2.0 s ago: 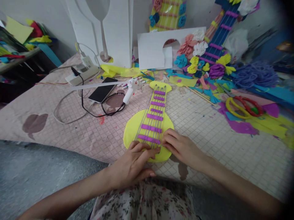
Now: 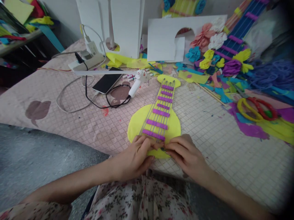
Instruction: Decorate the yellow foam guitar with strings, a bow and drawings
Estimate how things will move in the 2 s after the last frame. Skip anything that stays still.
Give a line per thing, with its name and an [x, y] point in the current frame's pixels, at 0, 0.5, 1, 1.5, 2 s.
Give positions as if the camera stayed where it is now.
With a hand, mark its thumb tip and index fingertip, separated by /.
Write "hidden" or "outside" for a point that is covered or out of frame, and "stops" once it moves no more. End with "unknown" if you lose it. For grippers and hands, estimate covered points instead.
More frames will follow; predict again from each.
purple yarn string: [163, 147] [163, 147] [163, 144] [164, 142] [164, 141]
left hand: [150, 157]/[160, 150] [153, 157]/[162, 151] [154, 155]/[161, 154] [156, 150]/[161, 156] [151, 150]/[159, 154]
right hand: [169, 151]/[164, 150] [168, 148]/[166, 152] [174, 143]/[167, 145] [173, 141]/[167, 143] [171, 141]/[166, 141]

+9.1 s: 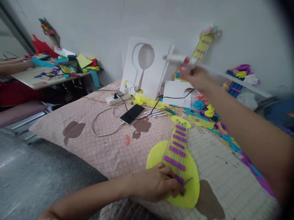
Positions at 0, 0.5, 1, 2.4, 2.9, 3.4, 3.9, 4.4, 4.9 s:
white hot glue gun: [183, 62] [159, 120] [164, 127] [158, 120] stops
right hand: [179, 74]/[178, 71] [162, 126]/[159, 123] [164, 131]/[162, 126] [164, 124]/[163, 121] [168, 124]/[165, 119] [201, 177]/[192, 171] [204, 206]/[191, 198] [198, 201]/[186, 190] [192, 166]/[189, 163]

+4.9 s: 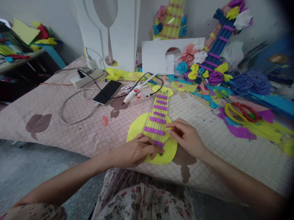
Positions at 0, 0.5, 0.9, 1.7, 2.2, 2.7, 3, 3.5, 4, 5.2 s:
left hand: [149, 154]/[165, 152] [148, 154]/[165, 153] [148, 154]/[164, 155] [149, 154]/[167, 153] [148, 154]/[166, 153] [148, 153]/[166, 153] [149, 154]/[166, 153] [149, 155]/[164, 152] [149, 154]/[166, 153] [152, 157]/[153, 157]
right hand: [169, 131]/[166, 129] [169, 119]/[171, 120] [162, 124]/[162, 120] [223, 93]/[228, 96] [191, 102]/[193, 106] [185, 110]/[186, 113] [179, 129]/[177, 131] [174, 155]/[168, 155] [175, 158]/[165, 155] [175, 159]/[165, 156]

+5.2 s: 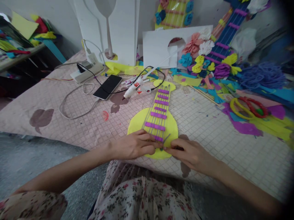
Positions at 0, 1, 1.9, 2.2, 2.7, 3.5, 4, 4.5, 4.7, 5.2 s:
purple yarn string: [164, 141] [165, 142] [164, 143] [164, 143] [165, 142] [164, 143] [162, 145] stops
left hand: [151, 152]/[153, 152] [152, 151]/[152, 153] [151, 152]/[153, 152] [150, 150]/[153, 153] [166, 137]/[167, 137] [168, 137]/[166, 138] [156, 146]/[155, 146] [153, 150]/[156, 154] [152, 152]/[153, 156] [151, 158]/[149, 158]

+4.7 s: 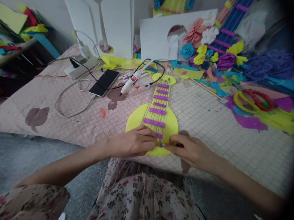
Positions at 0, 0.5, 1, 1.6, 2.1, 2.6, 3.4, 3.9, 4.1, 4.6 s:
left hand: [151, 149]/[152, 153] [150, 155]/[148, 155] [150, 158]/[148, 158] [150, 159]/[148, 158] [149, 159]/[148, 158] [150, 159]/[150, 158] [151, 156]/[151, 157] [151, 156]/[149, 155] [151, 154]/[149, 153] [150, 147]/[151, 146]
right hand: [176, 150]/[164, 147] [176, 150]/[165, 148] [176, 150]/[164, 147] [173, 147]/[164, 144] [170, 146]/[160, 142] [173, 145]/[162, 139] [172, 145]/[161, 139] [175, 145]/[165, 139] [177, 144]/[167, 140] [178, 144]/[168, 140]

